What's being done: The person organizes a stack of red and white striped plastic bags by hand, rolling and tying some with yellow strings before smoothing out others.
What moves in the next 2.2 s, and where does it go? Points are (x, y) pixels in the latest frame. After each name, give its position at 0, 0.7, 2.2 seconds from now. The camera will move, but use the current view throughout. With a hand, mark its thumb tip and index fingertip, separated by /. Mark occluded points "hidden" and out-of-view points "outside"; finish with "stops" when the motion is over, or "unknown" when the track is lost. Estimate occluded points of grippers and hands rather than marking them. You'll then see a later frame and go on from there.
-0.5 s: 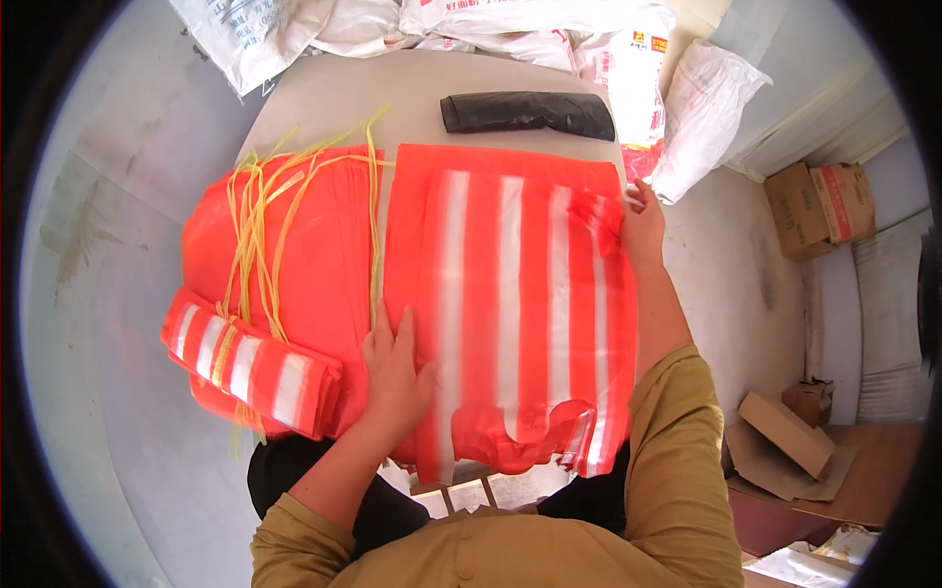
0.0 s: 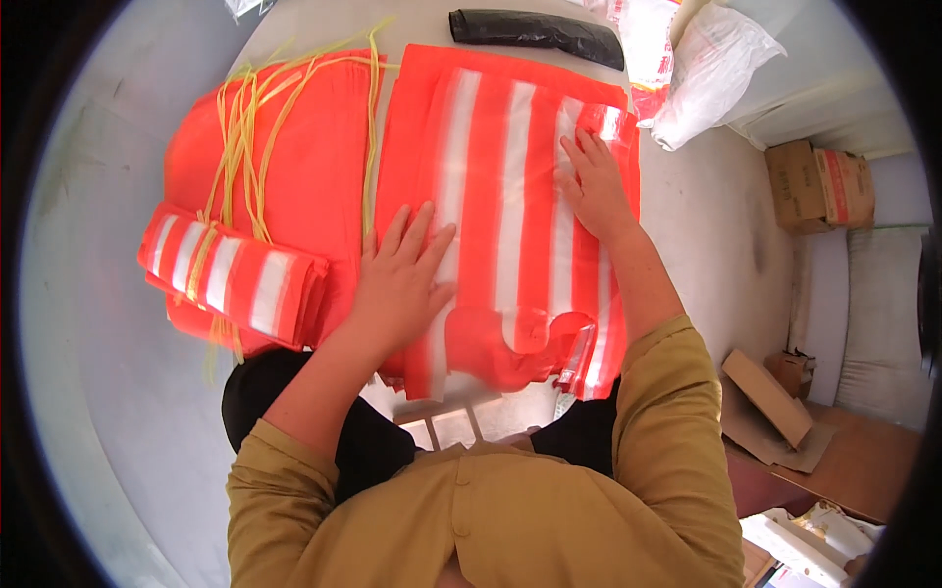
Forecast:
left hand: (444, 285)/(446, 230) (399, 287)/(416, 261) (427, 278)/(411, 228)
right hand: (557, 175)/(561, 141) (543, 338)/(529, 311) (576, 278)/(561, 267)

